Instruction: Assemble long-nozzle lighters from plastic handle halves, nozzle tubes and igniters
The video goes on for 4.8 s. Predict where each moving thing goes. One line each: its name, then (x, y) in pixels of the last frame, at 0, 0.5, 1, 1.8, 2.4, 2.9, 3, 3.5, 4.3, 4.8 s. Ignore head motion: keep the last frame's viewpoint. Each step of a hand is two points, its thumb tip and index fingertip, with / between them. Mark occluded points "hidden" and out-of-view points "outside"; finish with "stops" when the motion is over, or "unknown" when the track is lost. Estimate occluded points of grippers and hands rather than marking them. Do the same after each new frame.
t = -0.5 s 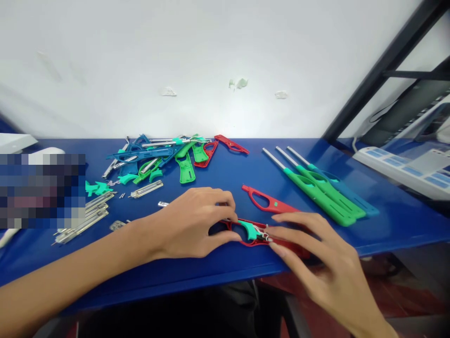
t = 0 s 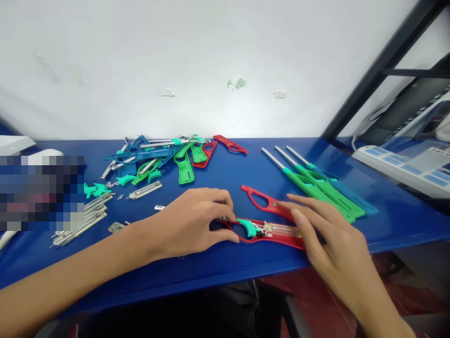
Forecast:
red handle cover half: (275, 206) (275, 206) (271, 213) (262, 229) (260, 229) (260, 229) (260, 229) (262, 231) (235, 178) (226, 172)
red lighter body with metal nozzle: (240, 225) (235, 222) (234, 221) (235, 221) (235, 221) (235, 221) (234, 221) (231, 218) (209, 177) (204, 172)
left hand: (238, 236)/(234, 224) (232, 229)/(235, 219) (225, 198)/(234, 189) (225, 213)/(233, 212) (224, 214)/(232, 214) (221, 212)/(228, 217) (222, 211)/(226, 218) (223, 206)/(238, 197) (209, 173)/(221, 169) (200, 169)/(218, 161)
right hand: (293, 219)/(279, 206) (293, 222)/(281, 206) (301, 232)/(284, 216) (286, 247)/(265, 228) (281, 248)/(263, 229) (280, 245)/(262, 229) (279, 243)/(262, 229) (266, 247)/(262, 228) (229, 187)/(234, 188) (227, 178)/(226, 167)

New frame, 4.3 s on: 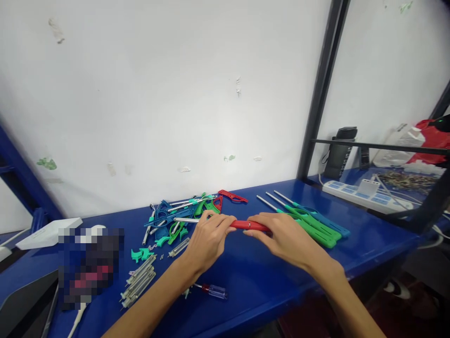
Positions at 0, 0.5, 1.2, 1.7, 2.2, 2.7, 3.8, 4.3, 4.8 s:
red handle cover half: (249, 224) (242, 222) (218, 236) (219, 233) (219, 236) (220, 225) (228, 222) (242, 207) (239, 208)
red lighter body with metal nozzle: (234, 226) (230, 224) (210, 211) (210, 210) (209, 212) (208, 216) (214, 212) (233, 193) (232, 196)
left hand: (233, 224)/(239, 220) (228, 222)/(237, 215) (216, 209)/(228, 208) (214, 206)/(229, 207) (216, 203)/(229, 211) (196, 191)/(204, 191) (201, 191)/(211, 201) (201, 198)/(200, 197) (203, 201)/(202, 199)
right hand: (247, 231)/(249, 232) (244, 226)/(240, 218) (214, 238)/(213, 250) (215, 239)/(217, 253) (216, 237)/(219, 252) (220, 231)/(225, 246) (224, 225)/(225, 227) (233, 215)/(237, 200) (233, 212)/(235, 201)

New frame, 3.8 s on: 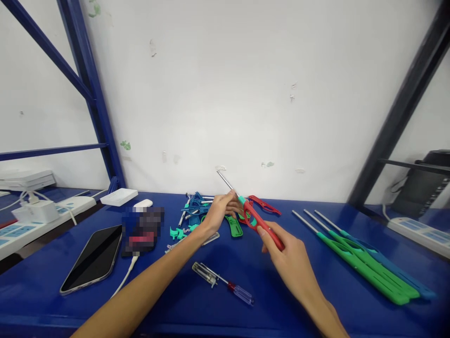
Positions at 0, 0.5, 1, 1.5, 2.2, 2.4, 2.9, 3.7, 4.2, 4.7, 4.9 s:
red handle cover half: (263, 226) (280, 216) (279, 216) (281, 215) (284, 215) (283, 216) (288, 213) (279, 217) (274, 216) (311, 254) (318, 267)
red lighter body with metal nozzle: (250, 212) (273, 198) (272, 200) (274, 199) (277, 198) (277, 199) (283, 197) (273, 202) (267, 203) (290, 247) (295, 260)
left hand: (240, 188)/(246, 201) (236, 196)/(234, 195) (238, 200)/(235, 198) (243, 204)/(240, 202) (243, 207)/(241, 204) (244, 209)/(242, 206) (238, 204)/(235, 200) (187, 242)/(190, 245) (192, 237)/(194, 242) (201, 228)/(200, 236) (211, 226)/(210, 238)
right hand: (260, 228)/(257, 231) (270, 220)/(273, 207) (273, 217)/(272, 207) unknown

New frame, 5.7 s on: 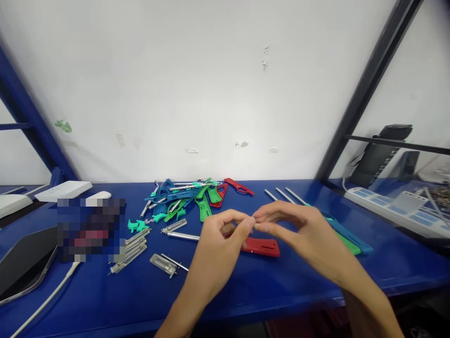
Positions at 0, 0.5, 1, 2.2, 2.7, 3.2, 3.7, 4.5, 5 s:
red lighter body with metal nozzle: (229, 242) (229, 242) (229, 242) (221, 240) (220, 243) stops
tiny silver screw: (253, 222) (258, 216) (249, 213) (265, 233) (265, 236) (275, 239) (270, 237) hidden hidden
left hand: (257, 217)/(258, 230) (262, 210)/(261, 223) (254, 208)/(254, 217) (255, 240)/(262, 236) (253, 249)/(259, 240) (252, 248)/(259, 240) unknown
right hand: (255, 225)/(252, 222) (261, 215)/(256, 218) (259, 215)/(245, 215) (276, 220)/(273, 220) (263, 232)/(266, 234) (275, 235)/(274, 235) (271, 235)/(267, 230) (266, 238)/(263, 236) (265, 236)/(265, 240)

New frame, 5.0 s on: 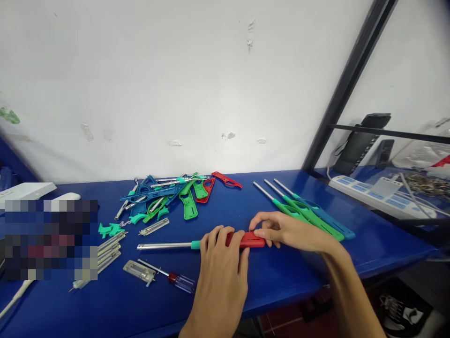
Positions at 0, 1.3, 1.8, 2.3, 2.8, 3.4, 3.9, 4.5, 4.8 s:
red lighter body with metal nozzle: (202, 244) hidden hidden (211, 243) stops
screwdriver with clear and red handle: (173, 278) (173, 278) (211, 253) (246, 230) (280, 208) (272, 210) (266, 211) (259, 213) (261, 212)
right hand: (251, 232)/(252, 235) (192, 257)/(197, 247) unknown

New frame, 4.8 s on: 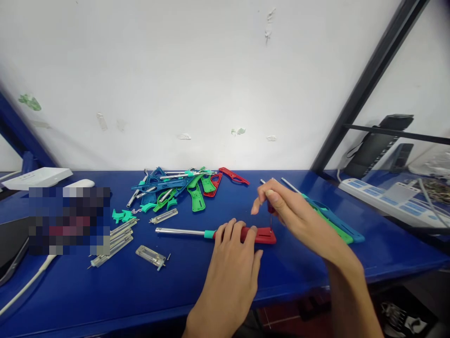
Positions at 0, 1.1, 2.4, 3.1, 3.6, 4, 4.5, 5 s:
screwdriver with clear and red handle: (271, 207) (283, 208) (288, 208) (288, 210) (281, 210) (289, 209) stops
right hand: (266, 191)/(259, 209) (286, 193)/(272, 186) (290, 194)/(282, 189) (279, 198)/(284, 200) (276, 198)/(273, 197) (289, 195)/(278, 186) (292, 196)/(278, 187) (281, 193)/(281, 193)

